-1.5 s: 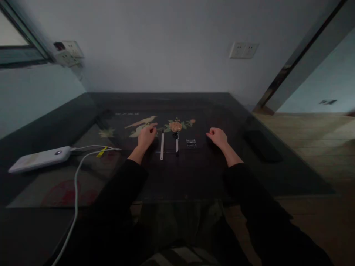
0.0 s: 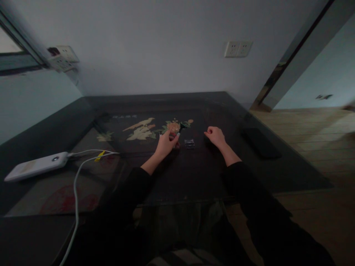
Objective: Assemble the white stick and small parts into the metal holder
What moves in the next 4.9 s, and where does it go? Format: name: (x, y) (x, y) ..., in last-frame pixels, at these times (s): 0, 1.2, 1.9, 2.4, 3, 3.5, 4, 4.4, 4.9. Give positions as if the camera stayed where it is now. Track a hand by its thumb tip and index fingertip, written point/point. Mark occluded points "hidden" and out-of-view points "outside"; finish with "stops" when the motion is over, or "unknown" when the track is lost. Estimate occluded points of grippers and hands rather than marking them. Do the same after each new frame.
small razor blade cartridge: (183, 126) (187, 130) (187, 131) (187, 130) (187, 130) stops
left hand: (179, 136)/(177, 136) (178, 141)/(182, 130) (177, 140)/(182, 130) (176, 140)/(182, 130) (176, 139)/(181, 129) (175, 139)/(182, 129) (176, 137)/(178, 128) (175, 136)/(179, 137) (173, 140)/(177, 140)
right hand: (206, 133)/(210, 135) (188, 132)/(187, 130) (187, 137)/(185, 129) (186, 136)/(185, 129) (187, 134)/(186, 129) (188, 136)/(187, 129) (190, 133)/(190, 128) stops

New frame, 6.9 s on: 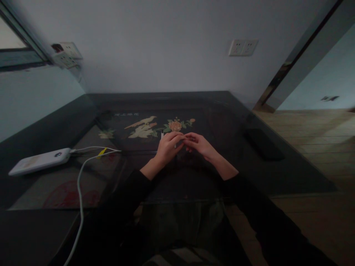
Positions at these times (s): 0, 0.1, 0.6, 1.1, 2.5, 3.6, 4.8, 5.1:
small razor blade cartridge: hidden (184, 138) (184, 138) (184, 138) (192, 132) (199, 124) stops
white stick-shaped brush: (162, 136) (162, 136) (162, 136) hidden (162, 146) (186, 128) (188, 131) (188, 131)
left hand: (184, 141)/(186, 140) (184, 140)/(185, 139) (184, 138)/(183, 136) (183, 140)/(183, 136) (162, 140)/(158, 143) (184, 137)/(187, 134) (187, 141)/(187, 140) (187, 141)/(187, 141)
right hand: (182, 142)/(182, 139) (183, 139)/(183, 140) (186, 136)/(188, 139) (187, 136)/(189, 139) (194, 133)/(188, 131) (202, 124)/(196, 125) (201, 125)/(197, 129) (202, 125)/(197, 129)

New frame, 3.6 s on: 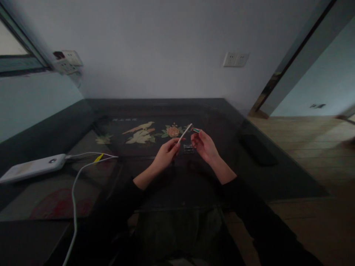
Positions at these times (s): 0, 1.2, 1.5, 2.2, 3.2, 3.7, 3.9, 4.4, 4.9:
white stick-shaped brush: (184, 134) (185, 137) (185, 137) (187, 139) (187, 138) (189, 140) (186, 138) (190, 140) (186, 138)
left hand: (182, 143)/(185, 140) (184, 147)/(185, 146) (185, 147)/(185, 147) (187, 149)/(185, 150) (185, 149)/(185, 150) (187, 151)/(188, 151) (185, 148)/(186, 149) (187, 151)/(190, 148) (184, 148)/(186, 146)

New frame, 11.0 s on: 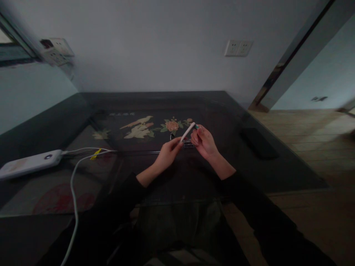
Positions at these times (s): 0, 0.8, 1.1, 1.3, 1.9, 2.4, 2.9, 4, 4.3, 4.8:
left hand: (184, 143)/(187, 139) (184, 148)/(188, 133) (184, 147)/(189, 134) (183, 146)/(187, 132) (185, 147)/(188, 133) (183, 144)/(186, 131) (184, 147)/(186, 132) (185, 147)/(188, 134) (186, 147)/(189, 133) (181, 145)/(184, 131)

